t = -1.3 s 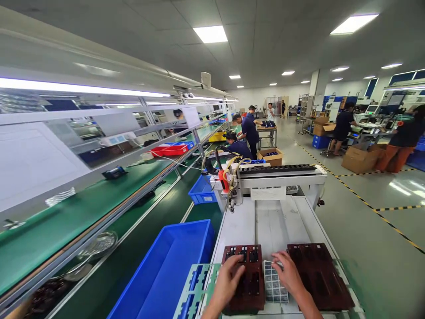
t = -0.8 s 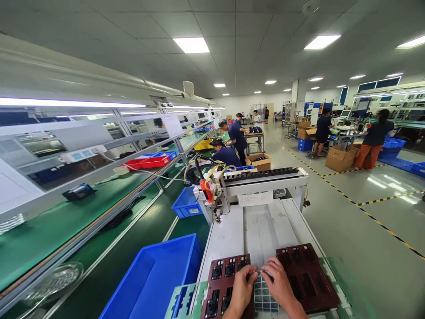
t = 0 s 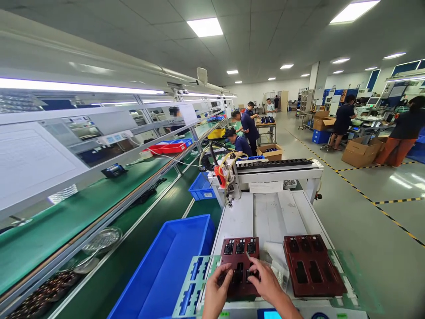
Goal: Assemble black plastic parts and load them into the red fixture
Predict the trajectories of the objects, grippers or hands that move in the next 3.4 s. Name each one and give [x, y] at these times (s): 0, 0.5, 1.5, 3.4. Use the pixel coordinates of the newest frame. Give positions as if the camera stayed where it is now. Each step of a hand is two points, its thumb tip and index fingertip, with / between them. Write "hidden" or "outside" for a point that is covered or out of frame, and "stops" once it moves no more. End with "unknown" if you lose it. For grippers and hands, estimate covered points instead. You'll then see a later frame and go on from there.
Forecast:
sheet of sticker labels: [279, 266] [279, 266] [279, 266] [279, 278]
black plastic part: [252, 276] [247, 284] [247, 282] hidden
small white label: hidden [257, 248] [247, 295] hidden
left hand: [233, 270]/[233, 266] [243, 298]/[249, 277] [251, 301]/[243, 272] [272, 272]/[270, 254]
right hand: [252, 279]/[248, 263] [255, 260]/[259, 251] [250, 284]/[256, 296] [311, 301]/[306, 289]

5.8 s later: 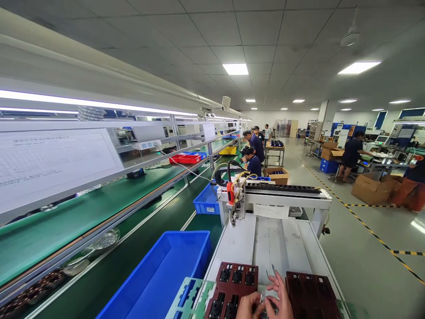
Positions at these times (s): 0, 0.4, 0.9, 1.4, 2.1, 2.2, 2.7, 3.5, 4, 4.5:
sheet of sticker labels: [264, 301] [249, 301] stops
black plastic part: [250, 277] [249, 278] [244, 292] [241, 309] [244, 311] [245, 312] [245, 310] outside outside [208, 316]
small white label: hidden hidden [246, 270] outside outside outside outside outside outside hidden
small white label: hidden hidden [263, 242] [262, 263] [266, 260] [266, 261] [268, 261] [270, 274] [252, 276] hidden
left hand: [271, 304]/[267, 307] [243, 313]/[243, 305] [242, 306]/[250, 296] outside/[237, 296] outside/[240, 302] outside/[240, 303] outside/[240, 303] outside/[239, 313] outside/[231, 312] outside/[218, 296]
right hand: [268, 293]/[276, 274] [248, 278]/[249, 257] [253, 267]/[264, 247] [256, 305]/[266, 269] [251, 317]/[267, 268] [251, 318]/[267, 268] [252, 315]/[269, 267] outside/[272, 282] outside/[253, 282] [239, 276]/[244, 256]

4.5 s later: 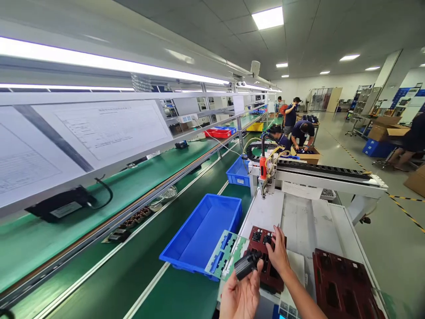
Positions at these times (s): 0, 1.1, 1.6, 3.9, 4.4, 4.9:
black plastic part: [246, 265] [248, 276] [247, 274] [242, 283] [245, 269] [242, 261]
black plastic part: [268, 240] [259, 273] [260, 270] [243, 277] [244, 281] [245, 277]
black plastic part: [257, 236] [257, 236] [257, 236] [254, 254] [257, 278] [261, 271]
small white label: hidden [275, 228] [273, 244] [266, 227] [267, 245] [259, 283]
left hand: [243, 268]/[254, 254] [256, 286]/[257, 254] [261, 283]/[254, 257] [240, 274]/[244, 263] [257, 291]/[252, 262] [260, 281]/[254, 259]
right hand: [269, 242]/[274, 227] [272, 250]/[279, 232] [268, 270]/[274, 247] [262, 236]/[269, 227] [271, 260]/[269, 248] [264, 277]/[264, 291]

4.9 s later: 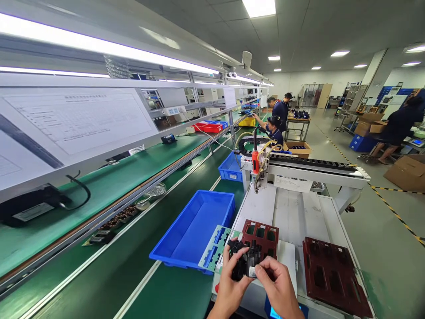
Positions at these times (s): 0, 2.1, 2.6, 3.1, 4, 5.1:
sheet of sticker labels: [286, 263] [297, 272] [305, 270] [300, 270] [313, 258] [312, 256]
left hand: [253, 270]/[248, 250] [278, 314]/[282, 306] [285, 301]/[283, 282] [288, 284]/[290, 274] [296, 259]/[298, 256] [296, 253]/[294, 261]

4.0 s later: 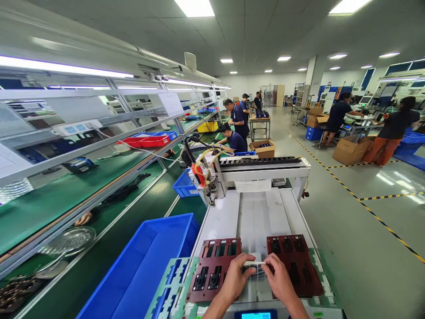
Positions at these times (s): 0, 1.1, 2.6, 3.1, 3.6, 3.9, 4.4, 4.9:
sheet of sticker labels: [256, 269] [252, 269] hidden hidden [201, 317] stops
black plastic part: [214, 279] [214, 279] hidden hidden [215, 300] [214, 308] [212, 300] [212, 301]
small white label: hidden hidden hidden hidden [233, 245] [223, 256] [222, 266] [223, 266]
left hand: [253, 268]/[256, 264] [251, 262]/[251, 271] unknown
right hand: [263, 264]/[264, 270] [260, 266]/[261, 247] unknown

